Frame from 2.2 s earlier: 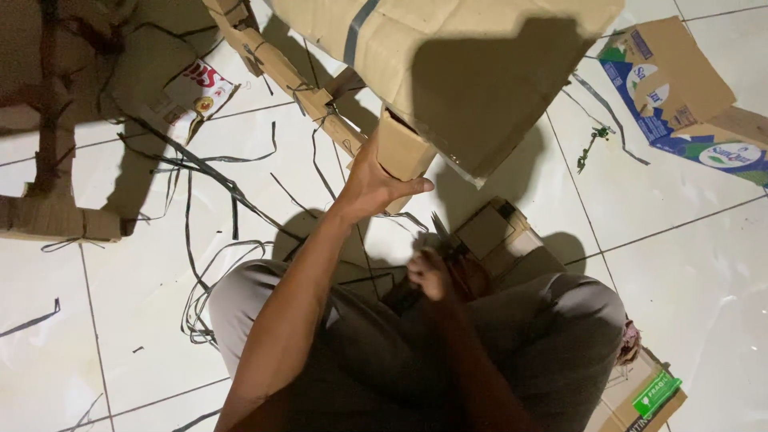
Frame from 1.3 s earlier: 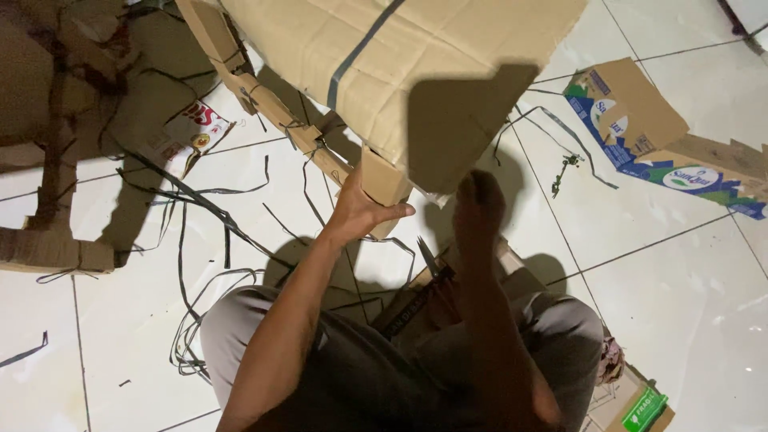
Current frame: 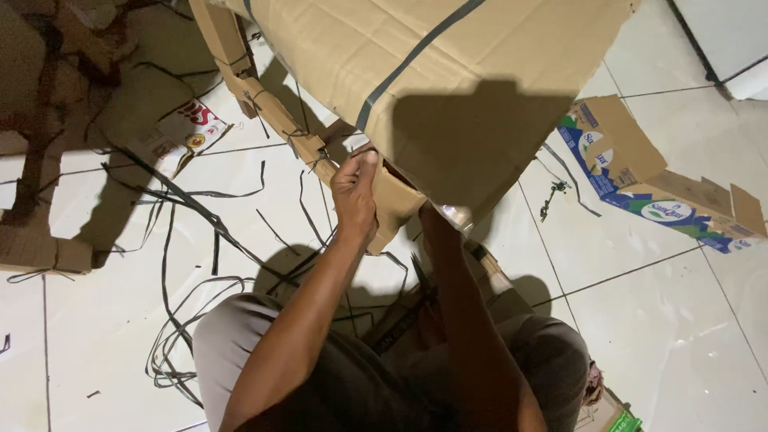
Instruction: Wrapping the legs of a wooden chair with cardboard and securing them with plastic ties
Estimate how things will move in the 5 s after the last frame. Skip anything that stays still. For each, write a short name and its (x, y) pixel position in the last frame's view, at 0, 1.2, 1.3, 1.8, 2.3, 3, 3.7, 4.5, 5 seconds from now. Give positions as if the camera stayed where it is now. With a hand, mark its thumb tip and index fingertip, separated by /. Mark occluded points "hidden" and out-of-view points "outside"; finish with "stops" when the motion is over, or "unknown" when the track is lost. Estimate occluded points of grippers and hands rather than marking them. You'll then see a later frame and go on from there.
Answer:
thin black plastic tie: hidden (339, 225) (339, 225) (391, 223) (400, 217) stops
left hand: (370, 153)/(374, 145) (357, 167)/(366, 173) (359, 169)/(368, 174) (368, 190)/(371, 196) (388, 204)/(389, 204) (402, 209)/(400, 214) (397, 207)/(399, 212) (400, 221)/(389, 211) (414, 225)/(397, 215)
right hand: (460, 228)/(464, 237) (426, 213)/(417, 226) (422, 218)/(422, 226) (410, 223)/(412, 220) (411, 220)/(414, 210) (412, 232)/(406, 230) (414, 219)/(405, 226) (407, 212)/(408, 220) (400, 204)/(419, 225)

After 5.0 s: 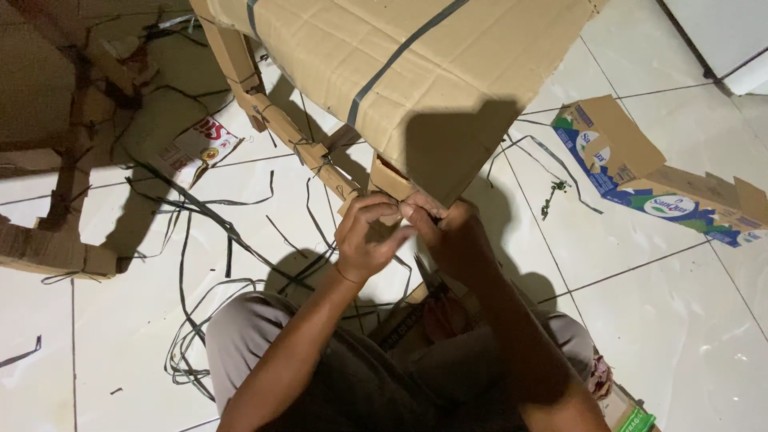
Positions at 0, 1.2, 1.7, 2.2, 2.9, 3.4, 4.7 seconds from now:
left hand: (412, 220)/(394, 211) (382, 208)/(386, 213) (380, 202)/(383, 208) (387, 203)/(391, 208) (402, 223)/(404, 224) (387, 211)/(394, 215) (387, 214)/(391, 219)
right hand: (396, 200)/(417, 220) (415, 206)/(430, 211) (412, 211)/(417, 226) (433, 198)/(434, 212) (421, 203)/(426, 215) (422, 222)/(429, 227) (412, 209)/(433, 219)

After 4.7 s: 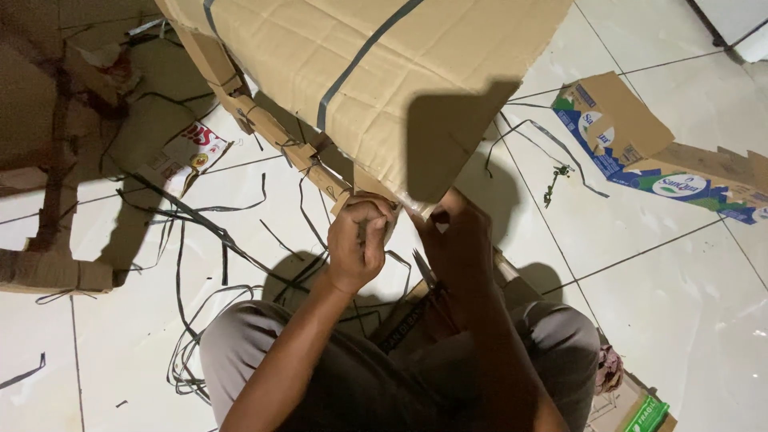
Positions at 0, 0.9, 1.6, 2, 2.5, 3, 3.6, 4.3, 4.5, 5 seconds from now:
thin black plastic tie: (406, 208) (399, 220) (406, 227) (400, 223) (398, 217) stops
left hand: (377, 215)/(383, 220) (380, 218)/(384, 221) (393, 227)/(396, 227) (397, 226)/(396, 224) (395, 219)/(394, 215) (391, 207)/(399, 206) stops
right hand: (404, 208)/(427, 217) (412, 224)/(414, 222) (406, 220)/(408, 224) (400, 222)/(403, 228) (397, 218)/(400, 214) (403, 211)/(412, 202) (404, 214)/(419, 213) (401, 210)/(411, 211) stops

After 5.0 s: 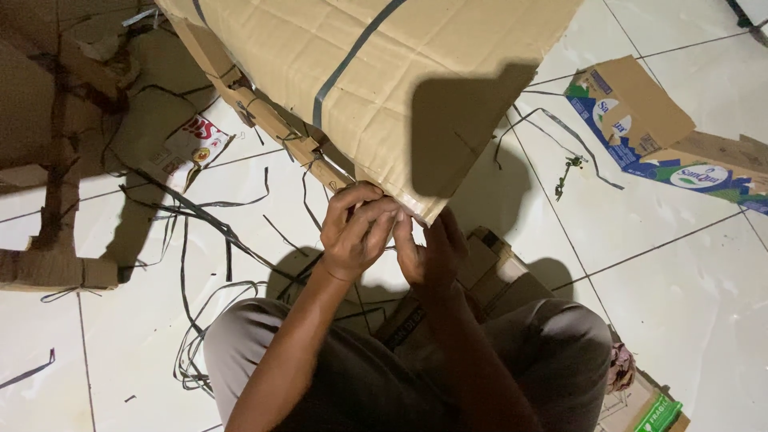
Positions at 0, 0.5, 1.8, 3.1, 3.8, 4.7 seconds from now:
right hand: (402, 204)/(410, 210) (402, 210)/(411, 201) (404, 210)/(413, 209) (413, 219)/(413, 223) stops

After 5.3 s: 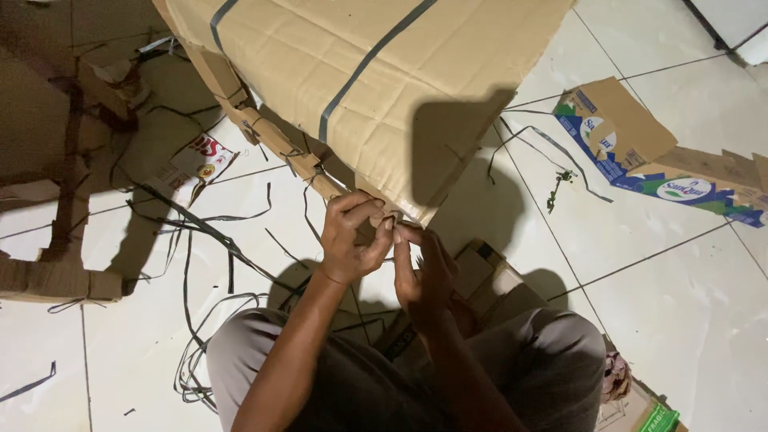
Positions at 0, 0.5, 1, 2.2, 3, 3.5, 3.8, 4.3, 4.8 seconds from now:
cardboard-covered wooden chair: (380, 100) (370, 105) (330, 92) (351, 116) stops
folded brown cardboard sleeve: (366, 188) (371, 219) (368, 215) stops
thin black plastic tie: (395, 223) (386, 216) (378, 210) stops
black plastic strip: (558, 145) (558, 145) (558, 145) (504, 165) (427, 241) (441, 249) (421, 256) (424, 259) (441, 261)
left hand: (385, 216)/(382, 208) (390, 222)/(352, 196) (374, 225)/(355, 206) (408, 267)/(409, 264) (426, 306)/(425, 300) (429, 302)/(429, 285) (417, 288)/(415, 280) (427, 290)/(423, 277) (433, 290)/(431, 280)
right hand: (399, 232)/(396, 231) (390, 237)/(401, 230) (469, 248)/(467, 237) (447, 235)/(442, 225) (433, 282)/(431, 284) (422, 295)/(424, 290) (418, 305)/(420, 300) (424, 285)/(425, 279) (426, 282)/(424, 283)

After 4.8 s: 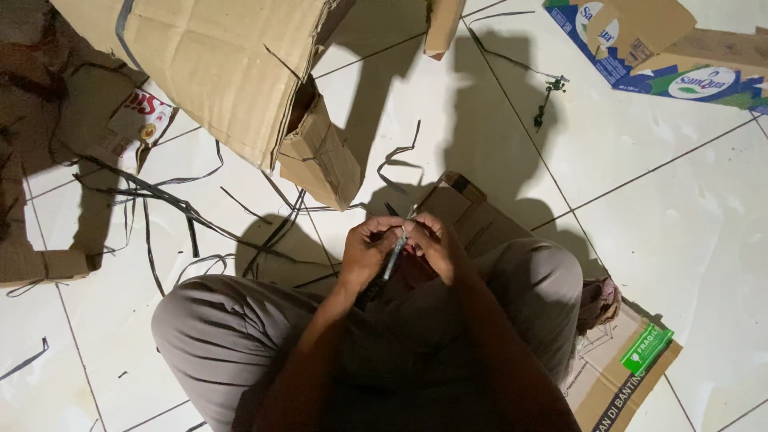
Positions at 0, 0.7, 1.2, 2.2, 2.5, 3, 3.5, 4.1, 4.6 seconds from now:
black plastic strip: (404, 202) (402, 205) (402, 202) (399, 200) (398, 203) (385, 203) (340, 251) (377, 214) (391, 225)
left hand: (404, 233)/(403, 223) (396, 231)/(396, 227) (391, 224)/(392, 222) (393, 228)/(395, 227) (383, 222)/(388, 227) (302, 224)/(298, 224) (271, 227)/(272, 229) (379, 224)/(350, 208) (404, 237)/(395, 239)
right hand: (402, 225)/(404, 226) (405, 231)/(403, 228) (405, 232)/(403, 227) (404, 233)/(405, 230) (421, 222)/(421, 219) (512, 193)/(503, 205) (495, 174)/(498, 180) (405, 214)/(407, 212) (419, 206)/(421, 215)

